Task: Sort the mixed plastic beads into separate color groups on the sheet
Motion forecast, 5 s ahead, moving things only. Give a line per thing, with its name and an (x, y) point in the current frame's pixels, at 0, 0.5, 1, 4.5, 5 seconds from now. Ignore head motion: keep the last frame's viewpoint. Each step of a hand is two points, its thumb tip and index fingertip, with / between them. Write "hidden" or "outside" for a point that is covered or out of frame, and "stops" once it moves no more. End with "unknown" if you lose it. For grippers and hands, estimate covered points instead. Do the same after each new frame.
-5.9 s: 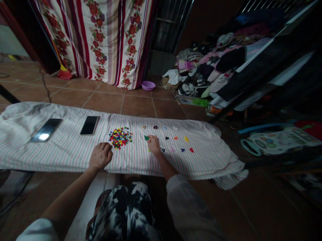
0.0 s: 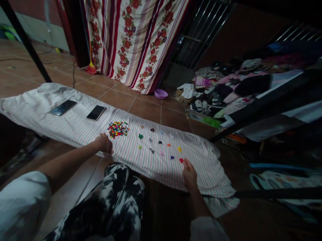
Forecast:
left hand: (113, 151)/(109, 146) (109, 148)/(107, 145) (108, 145)/(108, 143) unknown
right hand: (186, 164)/(185, 159) (174, 150)/(174, 148) unknown

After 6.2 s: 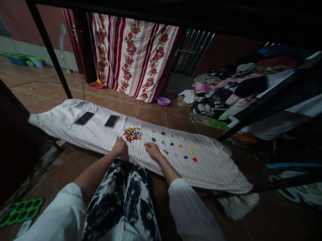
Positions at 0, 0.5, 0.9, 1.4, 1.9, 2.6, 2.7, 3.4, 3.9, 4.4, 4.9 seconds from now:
black plastic bead: hidden hidden (136, 135) (137, 134) (146, 138) (173, 145) (173, 144) (173, 145) hidden hidden hidden
left hand: (125, 146)/(126, 146) (123, 137)/(122, 134) (124, 137)/(122, 134) (124, 137)/(123, 135) (124, 137)/(124, 137) (124, 138)/(124, 138) unknown
right hand: (146, 147)/(143, 146) (140, 139)/(137, 138) (137, 138)/(134, 136) (139, 136)/(137, 135) (148, 140)/(146, 138) (176, 148)/(173, 146) (176, 148)/(173, 146) (176, 148)/(173, 147) (159, 139)/(157, 139) (142, 137)/(139, 137) (142, 137)/(139, 136)

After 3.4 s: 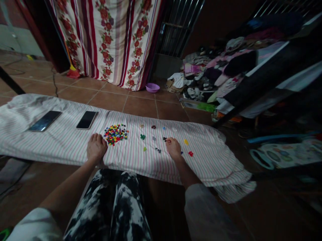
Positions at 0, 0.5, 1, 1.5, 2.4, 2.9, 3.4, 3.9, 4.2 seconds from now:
black plastic bead: hidden hidden hidden (126, 133) (164, 135) (165, 137) (165, 137) (164, 137) hidden
right hand: (169, 142)/(166, 141) (149, 136)/(146, 135) (128, 135)/(124, 135) (127, 135)/(125, 134) (165, 137)/(162, 135) (168, 138)/(165, 137) (167, 139)/(164, 136) stops

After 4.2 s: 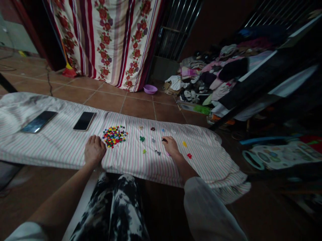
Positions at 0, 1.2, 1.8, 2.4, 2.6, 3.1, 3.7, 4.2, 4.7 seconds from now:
black plastic bead: hidden (121, 131) (129, 132) (165, 136) (167, 138) (166, 139) (165, 139) hidden hidden
right hand: (164, 142)/(161, 139) (121, 133)/(121, 132) (130, 132)/(129, 133) (165, 138)/(163, 137) (169, 140)/(166, 138) (168, 141)/(165, 138) (168, 142)/(164, 137) (167, 140)/(164, 136) (133, 139)/(128, 136)

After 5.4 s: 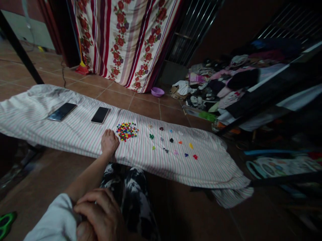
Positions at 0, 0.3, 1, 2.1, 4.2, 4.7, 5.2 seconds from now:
red plastic bead: hidden hidden hidden (137, 133) (196, 158) (198, 159) hidden
right hand: (70, 229)/(65, 208) (90, 180)/(84, 176) (135, 137)/(133, 135) (138, 135)/(138, 133) (200, 160)/(196, 157) (202, 162)/(200, 155) (193, 148)/(192, 145)

